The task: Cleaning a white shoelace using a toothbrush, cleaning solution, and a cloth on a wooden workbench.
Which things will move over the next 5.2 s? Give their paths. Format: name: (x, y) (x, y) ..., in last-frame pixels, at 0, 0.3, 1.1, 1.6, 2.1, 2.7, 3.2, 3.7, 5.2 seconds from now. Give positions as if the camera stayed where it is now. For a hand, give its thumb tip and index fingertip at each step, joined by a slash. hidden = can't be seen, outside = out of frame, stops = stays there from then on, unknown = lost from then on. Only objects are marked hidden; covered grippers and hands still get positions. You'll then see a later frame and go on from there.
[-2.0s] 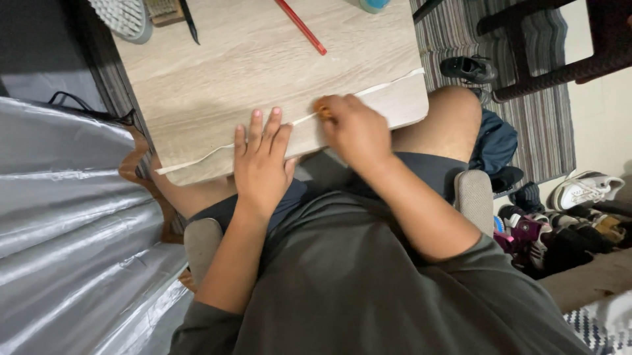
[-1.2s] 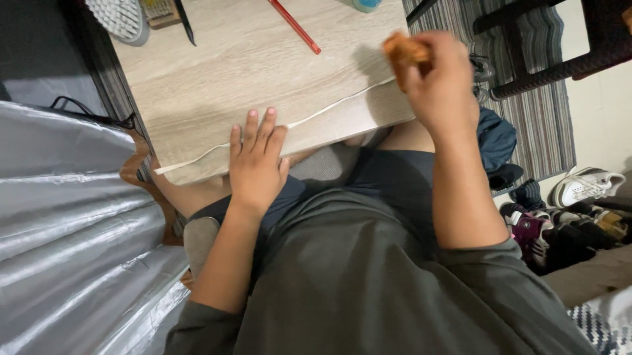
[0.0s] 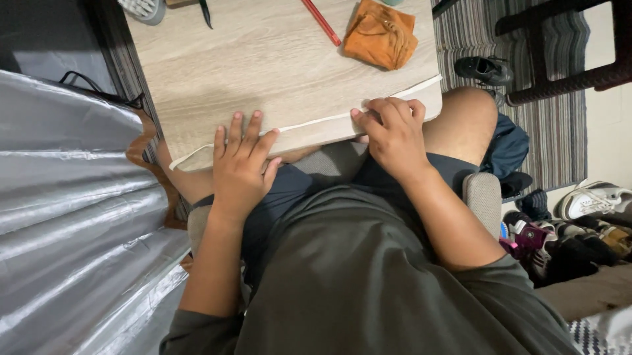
white shoelace: (296, 125) (297, 125) (286, 127) (285, 127) (288, 125) (282, 125) (286, 122) (288, 122) (282, 120)
left hand: (278, 157)/(275, 130) (278, 156)/(274, 130) (265, 160)/(253, 129) (246, 161)/(229, 132) (282, 163)/(268, 129) (280, 159)/(271, 127) (279, 159)/(270, 127) (277, 160)/(270, 128) (275, 165)/(239, 126)
right hand: (366, 117)/(358, 120) (371, 121)/(359, 118) (338, 139)/(338, 111) (339, 140)/(340, 110) (306, 152)/(305, 122) (288, 154)/(291, 120) (303, 140)/(312, 110) (325, 126)/(338, 92) (310, 149)/(318, 111)

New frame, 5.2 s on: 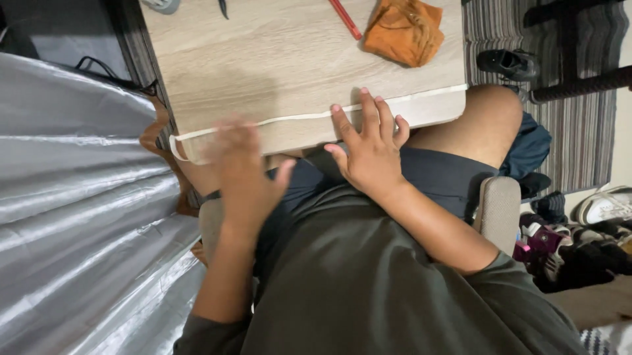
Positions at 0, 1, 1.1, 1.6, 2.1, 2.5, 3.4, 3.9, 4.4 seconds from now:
white shoelace: (296, 117) (321, 113) (319, 115) (313, 119) (314, 117) (309, 116) (303, 117) (299, 120) (295, 124)
white and blue spray bottle: hidden outside outside outside outside outside (361, 188) (353, 185) (346, 182)
left hand: (287, 162)/(252, 122) (324, 156)/(317, 118) (322, 154)/(314, 120) (317, 155)/(313, 125) (310, 155)/(313, 126) (309, 154)/(304, 123) (304, 148)/(297, 125) (301, 148)/(297, 131) (299, 148)/(294, 133)
right hand: (324, 148)/(333, 109) (371, 137)/(386, 101) (374, 135)/(389, 100) (389, 108)/(420, 70) outside outside (356, 164)/(343, 138) (325, 153)/(320, 148) (315, 169)/(315, 138)

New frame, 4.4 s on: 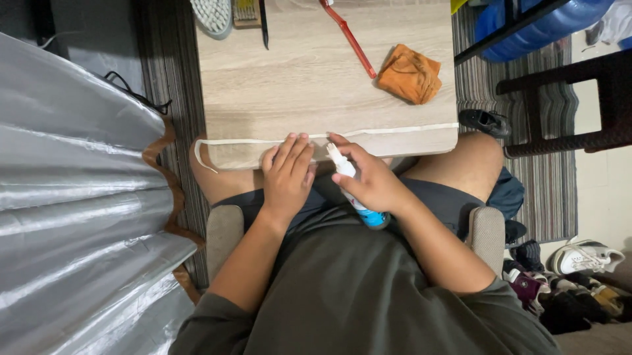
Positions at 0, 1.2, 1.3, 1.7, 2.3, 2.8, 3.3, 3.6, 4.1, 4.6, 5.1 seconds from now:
white shoelace: (316, 136) (327, 137) (329, 136) (362, 135) (340, 138) (326, 139) (330, 140) (330, 140) (336, 139) stops
folded orange cloth: (410, 74) (410, 74) (410, 74) (422, 84) (423, 32) (296, 112) (310, 126) (312, 126) (318, 137) stops
white and blue spray bottle: (357, 191) (360, 180) (361, 180) (365, 180) stops
left hand: (315, 160)/(314, 145) (316, 153)/(318, 132) (321, 124)/(330, 108) (406, 96)/(434, 68) (407, 52)/(420, 42) (306, 128)/(287, 113) (323, 120)/(296, 105) (321, 123)/(299, 102) (328, 123)/(310, 112) (329, 124)/(313, 111) (331, 126)/(318, 110)
right hand: (332, 176)/(334, 150) (342, 179)/(348, 151) (344, 179)/(349, 153) stops

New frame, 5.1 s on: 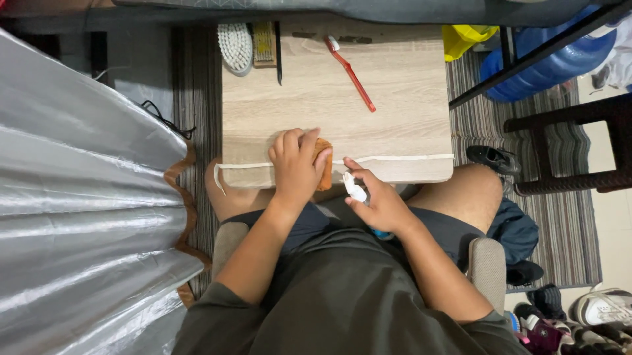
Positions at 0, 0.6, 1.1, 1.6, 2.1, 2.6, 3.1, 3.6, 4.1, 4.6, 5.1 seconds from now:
white shoelace: (336, 162) (337, 161) (336, 157) (337, 156) (337, 154) (337, 154) (338, 153) (347, 154) (340, 153) stops
folded orange cloth: (321, 162) (316, 160) (311, 154) (313, 151) stops
white and blue spray bottle: (362, 201) (365, 200) (366, 201) (369, 202) (377, 201) (365, 205) (351, 207) (347, 204) (363, 204) (379, 203) (380, 201)
left hand: (330, 150)/(319, 136) (342, 191)/(322, 149) (338, 178)/(321, 140) (314, 167)/(322, 144) (314, 168)/(324, 145) (314, 167)/(324, 145) (316, 166)/(325, 145) (317, 167)/(325, 144) (314, 169)/(324, 144) stops
right hand: (343, 200)/(348, 177) (344, 198)/(349, 175) (345, 196)/(351, 174) (348, 196)/(353, 173) (356, 193)/(361, 172) (345, 196)/(351, 171) (331, 196)/(337, 174) (327, 188)/(333, 168) (342, 187)/(349, 169) (361, 185)/(368, 167) (366, 186)/(374, 165)

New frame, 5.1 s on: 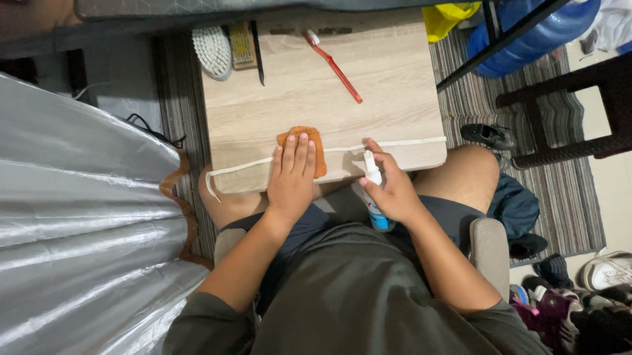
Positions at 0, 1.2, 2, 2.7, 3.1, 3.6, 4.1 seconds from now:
white and blue spray bottle: (376, 194) (388, 205) (427, 41) (417, 36) stops
red toothbrush: (335, 66) (335, 66) (335, 66) (333, 60) (346, 76) (366, 167) (366, 166)
right hand: (360, 181)/(366, 159) (371, 171)/(368, 170) (439, 14)/outside (340, 95)/(351, 71) (366, 111)/(367, 97) (383, 183)/(371, 176) (374, 189)/(365, 165)

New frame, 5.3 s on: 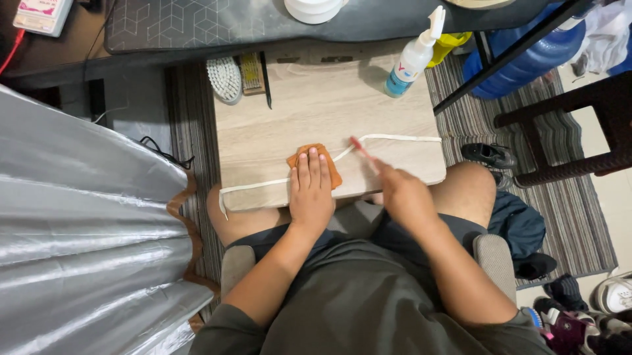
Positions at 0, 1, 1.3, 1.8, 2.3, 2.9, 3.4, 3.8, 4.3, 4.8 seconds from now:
red toothbrush: (371, 161) (380, 152) (353, 175) (351, 174) (358, 168) (366, 164) (384, 148) (356, 175) (358, 173) (374, 152)
right hand: (381, 179)/(372, 163) (387, 168)/(381, 158) (365, 189)/(358, 178) (358, 187)/(351, 176) (365, 186)/(357, 170) (374, 183)/(367, 169) (390, 165)/(388, 155) (365, 187)/(363, 177) (370, 185)/(361, 173) (382, 181)/(376, 155)

